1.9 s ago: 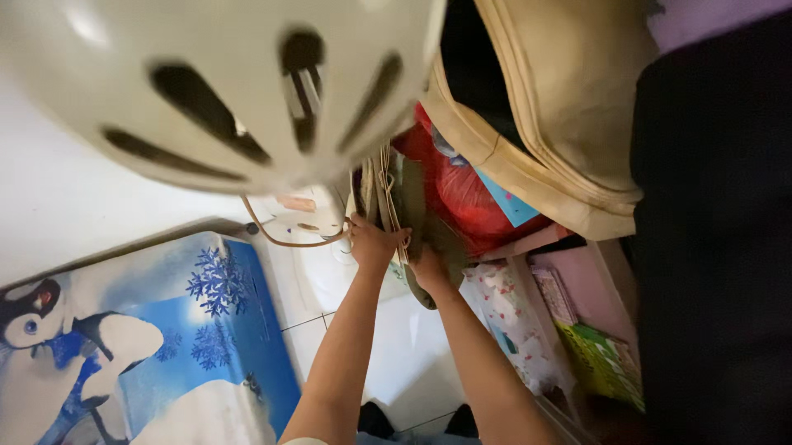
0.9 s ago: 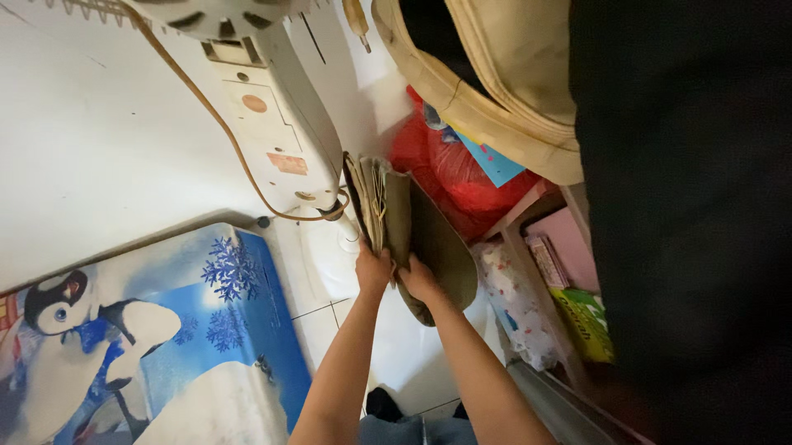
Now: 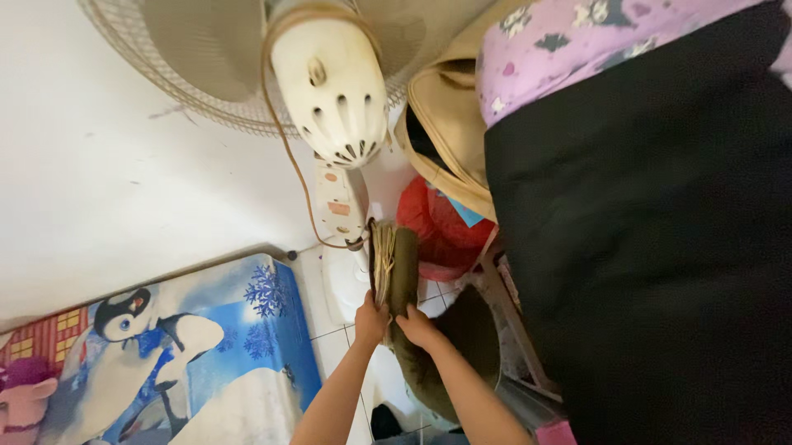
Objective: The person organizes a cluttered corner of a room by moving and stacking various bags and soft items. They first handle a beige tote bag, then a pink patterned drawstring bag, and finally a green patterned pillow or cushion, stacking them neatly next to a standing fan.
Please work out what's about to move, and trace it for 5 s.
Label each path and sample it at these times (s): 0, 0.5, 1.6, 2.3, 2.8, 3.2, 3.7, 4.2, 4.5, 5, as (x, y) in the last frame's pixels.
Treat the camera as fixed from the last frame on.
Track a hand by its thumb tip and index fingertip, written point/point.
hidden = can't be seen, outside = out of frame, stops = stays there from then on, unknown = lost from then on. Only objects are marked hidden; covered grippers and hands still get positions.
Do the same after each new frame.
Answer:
bundle of flat bags with teddy bear print: (382, 266) (379, 286) (332, 313) (284, 302) (260, 328) (198, 230) hidden hidden hidden hidden
green animal-print pillow: (436, 331) (417, 367) (383, 424) (343, 436) outside outside outside outside hidden hidden
left hand: (385, 303)/(372, 287) (378, 321)/(363, 303) (317, 370)/(304, 331) (234, 333)/(244, 281) (168, 344)/(203, 291) outside/(33, 141) unknown
right hand: (396, 314)/(403, 307) (395, 336)/(402, 316) (372, 386)/(374, 349) (371, 377)/(375, 322) (410, 422)/(409, 348) outside/(709, 382) unknown

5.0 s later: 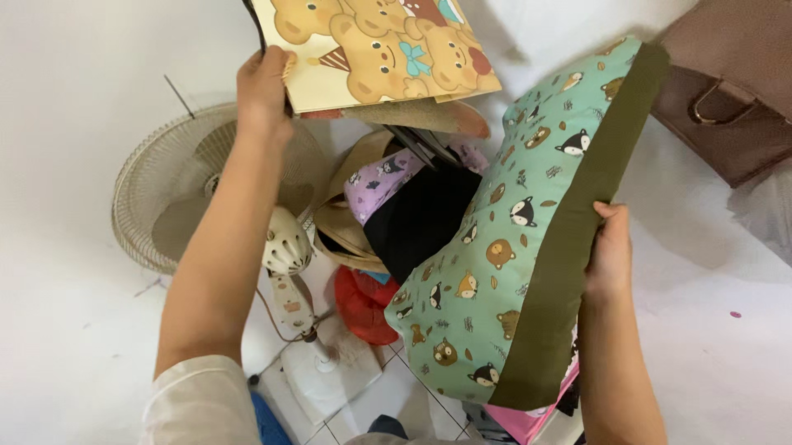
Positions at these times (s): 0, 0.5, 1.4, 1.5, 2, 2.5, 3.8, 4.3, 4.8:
bundle of flat bags with teddy bear print: (377, 52) (380, 33) (391, 33) (387, 37) (389, 119) (392, 138) (389, 134) (394, 142) (393, 142)
green animal-print pillow: (526, 241) (528, 248) (523, 260) (521, 257) (514, 254) (510, 249) (502, 254) (500, 256) (495, 254)
left hand: (286, 51)/(292, 47) (323, 70)/(328, 66) (349, 75)/(349, 67) (352, 89)/(350, 80) (362, 167)/(359, 162) (362, 162)/(363, 183) (389, 190)/(385, 167) (388, 192)/(384, 173) (386, 195)/(376, 164)
right hand: (607, 201)/(580, 196) (601, 226)/(580, 217) (588, 255)/(576, 236) (585, 250)/(574, 230) (573, 248)/(564, 230) (566, 242)/(555, 222) (555, 246)/(545, 226) (555, 248)/(545, 227) (549, 245)/(539, 228)

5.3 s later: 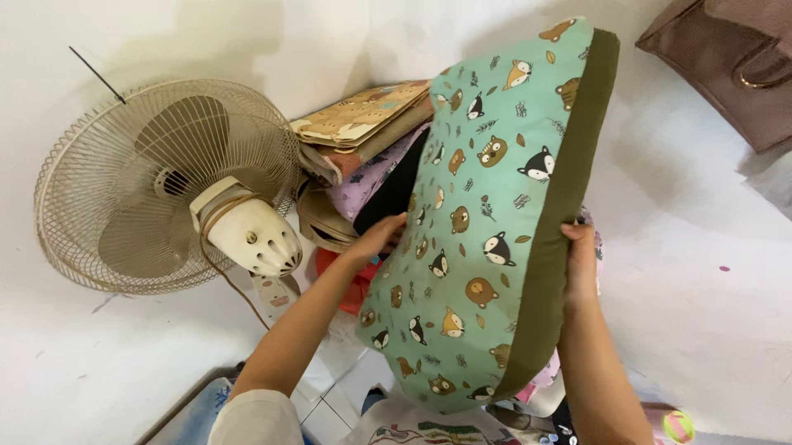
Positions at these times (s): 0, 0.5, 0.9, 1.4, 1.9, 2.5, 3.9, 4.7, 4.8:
green animal-print pillow: (489, 222) (494, 225) (505, 236) (482, 251) (470, 250) (462, 258) (479, 225) (478, 204) (478, 202)
left hand: (402, 214)/(411, 220) (406, 222)/(430, 226) (375, 195)/(395, 196) (372, 182)/(360, 163) (384, 225)/(381, 165) (383, 260)/(390, 208) (406, 153)/(399, 128) (432, 143)/(408, 114) (427, 140)/(391, 113)
right hand: (570, 229)/(553, 219) (588, 218)/(576, 215) (627, 210)/(604, 206) (622, 221)/(597, 200) (582, 242)/(602, 201) (546, 286)/(557, 224) (578, 176)/(583, 164) (555, 209)/(547, 211) (551, 207)/(544, 207)

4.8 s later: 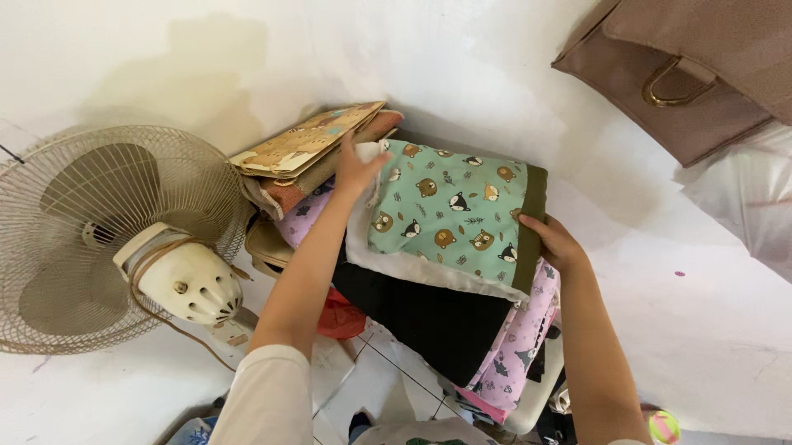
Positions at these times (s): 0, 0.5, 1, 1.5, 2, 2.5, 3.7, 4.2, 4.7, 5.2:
green animal-print pillow: (448, 216) (440, 209) (422, 204) (421, 226) (424, 257) (396, 278) (314, 219) (267, 126) (240, 73) (292, 133)
left hand: (387, 156)/(348, 131) (323, 215)/(333, 225) (349, 259)/(387, 264) (348, 266)/(345, 233) (260, 257)/(317, 239) (313, 286)/(316, 278) (239, 242)/(253, 235) (200, 155)/(212, 149) (185, 112)/(203, 113) (237, 159)/(252, 166)
right hand: (523, 216)/(518, 214) (519, 197)/(514, 191) (509, 187)/(491, 184) (516, 213)/(495, 205) (523, 225)/(508, 223) (470, 242)/(469, 217) (410, 223)/(419, 163) (380, 133)/(387, 84) (343, 4)/outside (356, 93)/(371, 78)

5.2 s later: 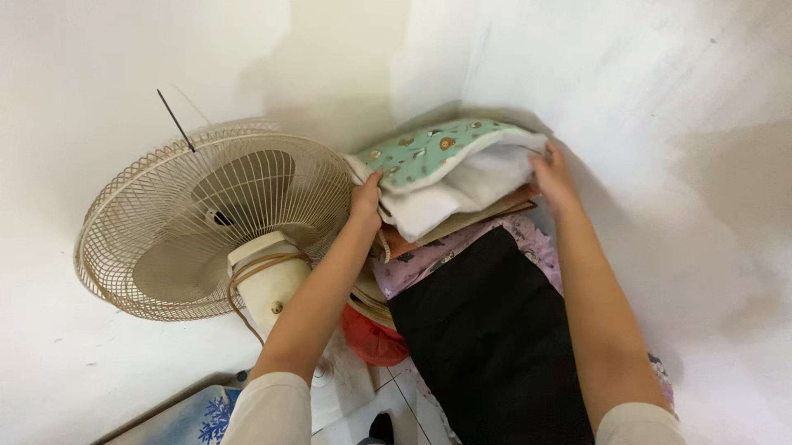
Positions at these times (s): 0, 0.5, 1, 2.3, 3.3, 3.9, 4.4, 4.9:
green animal-print pillow: (448, 171) (445, 162) (439, 169) (437, 156) stops
left hand: (379, 171)/(385, 180) (403, 146)/(363, 110) (428, 201)/(406, 175) (434, 276)/(416, 241) (445, 387)/(431, 347) outside/(409, 427) outside outside
right hand: (529, 155)/(543, 142) (505, 129)/(521, 99) (464, 182)/(465, 162) (499, 285)/(513, 250) (514, 402)/(532, 356) outside/(516, 444) outside outside

